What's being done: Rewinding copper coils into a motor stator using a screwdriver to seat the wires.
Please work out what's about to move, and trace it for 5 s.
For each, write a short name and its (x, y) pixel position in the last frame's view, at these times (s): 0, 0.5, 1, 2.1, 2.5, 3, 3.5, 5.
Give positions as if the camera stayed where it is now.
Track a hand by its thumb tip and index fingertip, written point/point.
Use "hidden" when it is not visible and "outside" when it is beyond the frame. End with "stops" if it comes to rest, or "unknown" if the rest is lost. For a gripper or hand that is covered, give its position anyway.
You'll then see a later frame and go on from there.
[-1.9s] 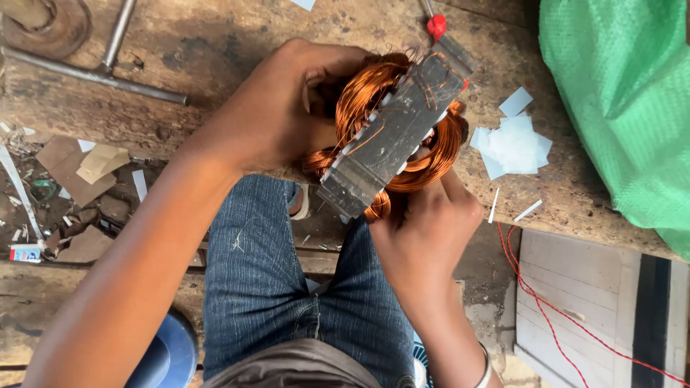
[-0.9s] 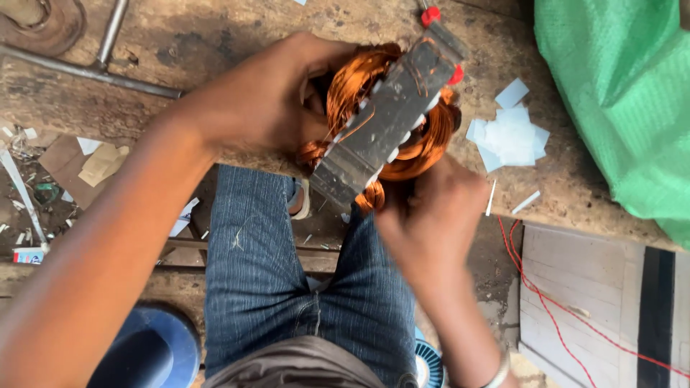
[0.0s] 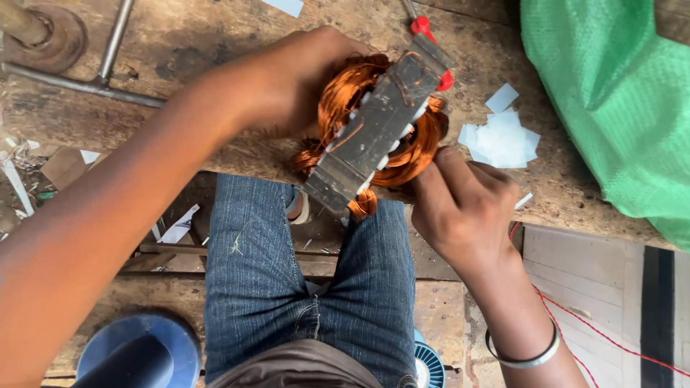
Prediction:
motor stator with copper coils: (378, 129) (385, 131) (392, 133) (389, 125) (386, 124) (390, 126) (386, 140) (394, 125)
left hand: (374, 105)/(393, 101) (346, 150)/(382, 113) (372, 118)/(376, 103) (364, 140)/(396, 97) (346, 147)/(377, 108) (355, 148)/(396, 99) (339, 162)/(376, 123) (356, 139)/(384, 89)
right hand: (428, 173)/(415, 154) (403, 189)/(398, 175) (439, 174)/(426, 161) (443, 172)/(450, 173) (413, 172)/(406, 167) (438, 177)/(423, 152) (413, 193)/(401, 172) (404, 199)/(409, 182)

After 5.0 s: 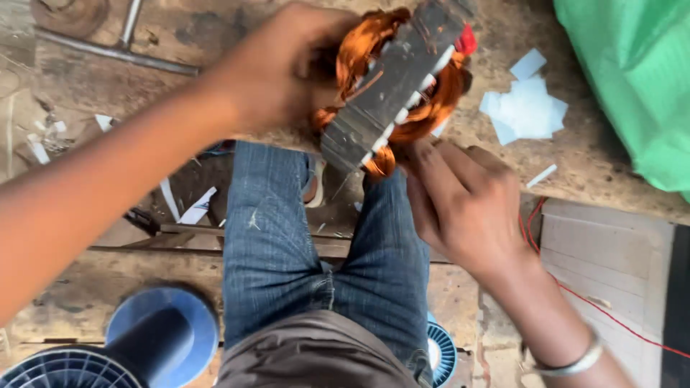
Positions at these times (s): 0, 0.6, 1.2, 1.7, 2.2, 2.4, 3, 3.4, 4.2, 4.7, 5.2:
motor stator with copper coils: (397, 86) (392, 96) (392, 89) (406, 48) (399, 64) (400, 67) (400, 63) (381, 58) (383, 67) (397, 85) (397, 90)
left hand: (359, 106)/(386, 52) (358, 116)/(382, 70) (331, 119)/(324, 63) (324, 91)/(343, 104) outside/(358, 25) outside/(357, 31) outside/(358, 40) outside/(334, 7) (329, 66)/(351, 54) (336, 72)/(352, 70) (339, 82)/(348, 76)
right hand: (410, 169)/(414, 150) (398, 178)/(399, 157) (412, 215)/(422, 175) (465, 131)/(455, 132) (395, 173)/(410, 136) (379, 164)/(398, 129) (376, 151)/(396, 118) (403, 151)/(407, 129) (401, 147)/(411, 144) (543, 132)/(538, 116) (433, 164)/(448, 143)

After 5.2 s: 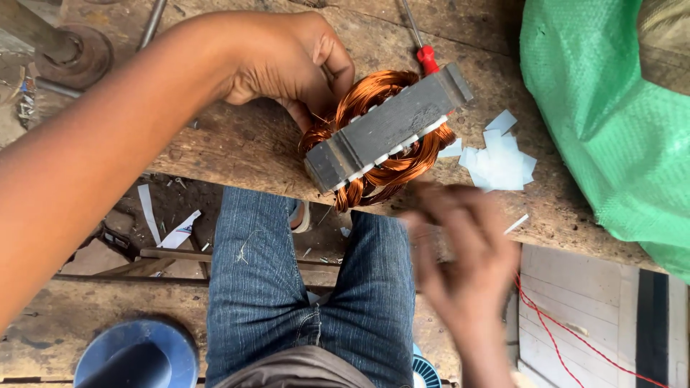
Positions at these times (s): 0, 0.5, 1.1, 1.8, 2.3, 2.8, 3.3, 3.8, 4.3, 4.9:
motor stator with copper coils: (386, 131) (391, 141) (394, 142) (391, 138) (398, 139) (394, 132) stops
left hand: (333, 122)/(342, 118) (347, 129)/(355, 122) (343, 125)/(352, 117) (338, 126)/(345, 120) (339, 128)/(350, 123) (325, 112)/(356, 111) (340, 115)/(345, 111) (350, 116)/(351, 114) (350, 114)/(349, 110) (343, 124)/(357, 121)
right hand: (417, 202)/(431, 184) (388, 201)/(385, 202) (401, 196)/(397, 188) (378, 219)/(397, 206) (399, 221)/(400, 212) (400, 182)/(414, 175) (390, 182)/(407, 172) (391, 174)/(397, 156) (389, 185)/(406, 164) (395, 180)/(406, 166)

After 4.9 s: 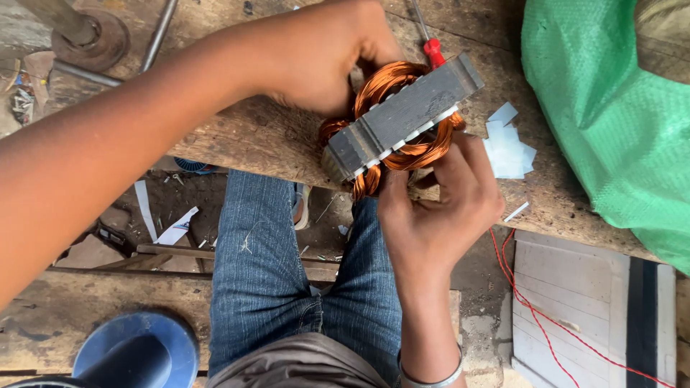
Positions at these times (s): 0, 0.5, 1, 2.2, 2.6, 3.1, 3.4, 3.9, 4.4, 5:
left hand: (352, 111)/(367, 108) (357, 113)/(366, 106) (366, 114)/(368, 99) (364, 113)/(363, 107) (359, 116)/(373, 103) (354, 110)/(364, 95) (348, 103)/(351, 93) (352, 122)/(362, 116) (365, 123)/(366, 115) (358, 123)/(371, 113)
right hand: (405, 162)/(415, 148) (398, 161)/(407, 155) (409, 164)/(424, 138) (414, 162)/(426, 161) (418, 162)/(424, 145) (406, 167)/(420, 153) (412, 172)/(425, 156) (433, 201)/(423, 177) (414, 202)/(404, 171) (394, 200)/(389, 185)

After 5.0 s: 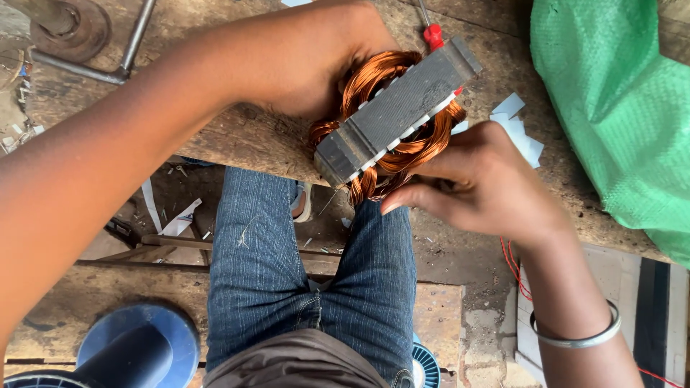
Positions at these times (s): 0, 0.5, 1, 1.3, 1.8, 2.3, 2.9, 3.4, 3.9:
left hand: (357, 118)/(371, 107) (352, 117)/(371, 105) (351, 112)/(358, 104) (362, 106)/(370, 95) (370, 104)/(378, 91) (354, 110)/(393, 78) (355, 108)/(359, 97) (348, 108)/(350, 98) (346, 96)/(354, 81)
right hand: (394, 203)/(389, 185) (397, 197)/(410, 194) (401, 194)/(410, 191) (431, 157)/(428, 162) (419, 163)/(415, 144) (408, 160)/(431, 162) (421, 167)/(415, 174) (419, 164)/(414, 148) (414, 167)/(432, 179)

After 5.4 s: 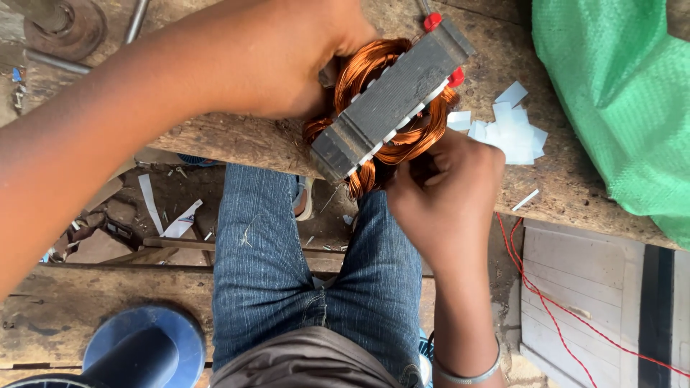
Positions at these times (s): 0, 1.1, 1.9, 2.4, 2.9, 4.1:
left hand: (336, 103)/(352, 87) (324, 100)/(329, 85) (343, 117)/(356, 96) (332, 97)/(329, 89) (319, 105)/(343, 84) (333, 106)/(349, 82)
right hand: (414, 157)/(418, 162) (400, 160)/(394, 147) (417, 156)/(416, 156) (395, 161)/(401, 149) (399, 166)/(408, 151) (404, 163)/(403, 149)

